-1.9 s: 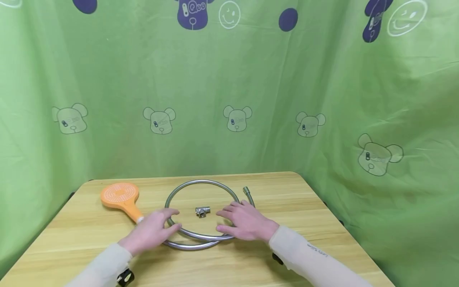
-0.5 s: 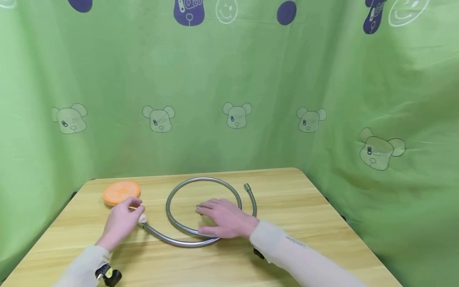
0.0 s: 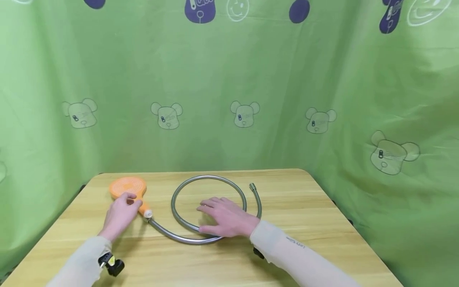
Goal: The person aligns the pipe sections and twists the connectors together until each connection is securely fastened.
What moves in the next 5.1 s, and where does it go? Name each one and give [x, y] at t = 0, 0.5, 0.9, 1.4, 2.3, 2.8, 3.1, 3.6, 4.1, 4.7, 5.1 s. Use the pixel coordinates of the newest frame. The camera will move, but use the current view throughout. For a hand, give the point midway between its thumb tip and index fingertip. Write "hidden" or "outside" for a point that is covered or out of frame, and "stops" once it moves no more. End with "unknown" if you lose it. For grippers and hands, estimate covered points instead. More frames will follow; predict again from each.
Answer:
left hand: [151, 197] [140, 199] [141, 200] [147, 198] [153, 197] stops
right hand: [209, 216] [203, 218] [196, 220] [188, 223] [176, 228] [171, 229] [173, 232] stops

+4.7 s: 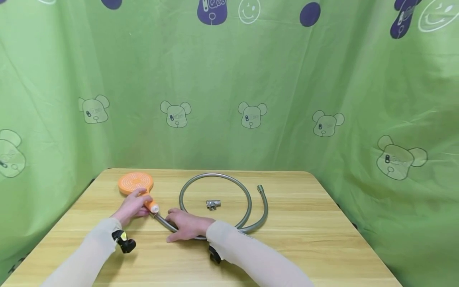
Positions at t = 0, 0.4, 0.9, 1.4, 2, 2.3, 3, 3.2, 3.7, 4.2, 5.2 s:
orange shower head: [137, 186] [137, 186] [137, 186] [137, 186] [135, 187] [131, 183] [125, 178] [123, 178] [122, 177] stops
left hand: [161, 193] [163, 194] [164, 194] [162, 193] [162, 192] [159, 190] [155, 187] [155, 186] stops
right hand: [178, 229] [179, 231] [179, 230] [180, 232] [181, 231] [181, 231] [179, 229] [178, 228] [176, 225] [175, 220] [169, 212]

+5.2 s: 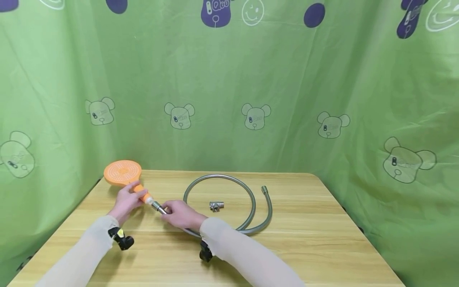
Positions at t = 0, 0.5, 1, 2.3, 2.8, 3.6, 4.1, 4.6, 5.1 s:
orange shower head: [125, 176] [124, 177] [124, 178] [120, 174] [119, 172] [114, 173] stops
right hand: [173, 213] [170, 210] [167, 207] [166, 208] [167, 208] [168, 204] [169, 204] [169, 204] [169, 200]

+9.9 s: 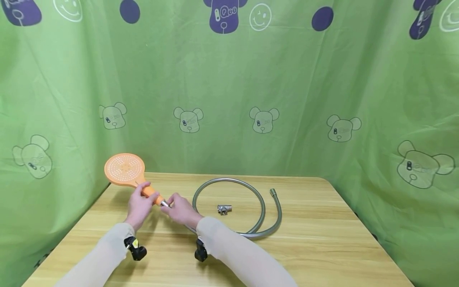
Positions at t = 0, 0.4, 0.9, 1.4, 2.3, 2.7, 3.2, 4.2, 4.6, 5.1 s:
orange shower head: [127, 173] [127, 173] [127, 173] [129, 172] [129, 172] [131, 173] [135, 176] [134, 184] [136, 187] [137, 187]
left hand: [166, 186] [166, 186] [167, 186] [167, 185] [168, 185] [169, 186] [170, 189] [167, 195] stops
right hand: [177, 206] [176, 206] [177, 205] [177, 205] [178, 206] [178, 205] [185, 202] [196, 201] [198, 202] [199, 203]

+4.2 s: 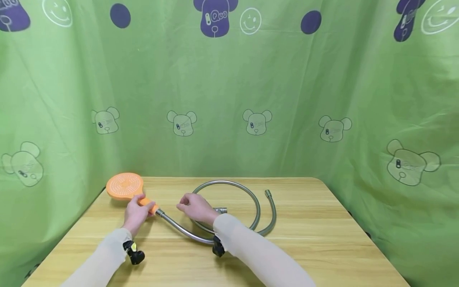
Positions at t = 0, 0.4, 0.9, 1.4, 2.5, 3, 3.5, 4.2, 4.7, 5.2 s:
left hand: [162, 198] [163, 200] [163, 201] [163, 202] [160, 198] [174, 191] [188, 190] [202, 195] [205, 197] [206, 199]
right hand: [190, 205] [193, 205] [194, 206] [194, 206] [205, 201] [219, 195] [231, 191] [254, 193] [272, 196] [282, 199]

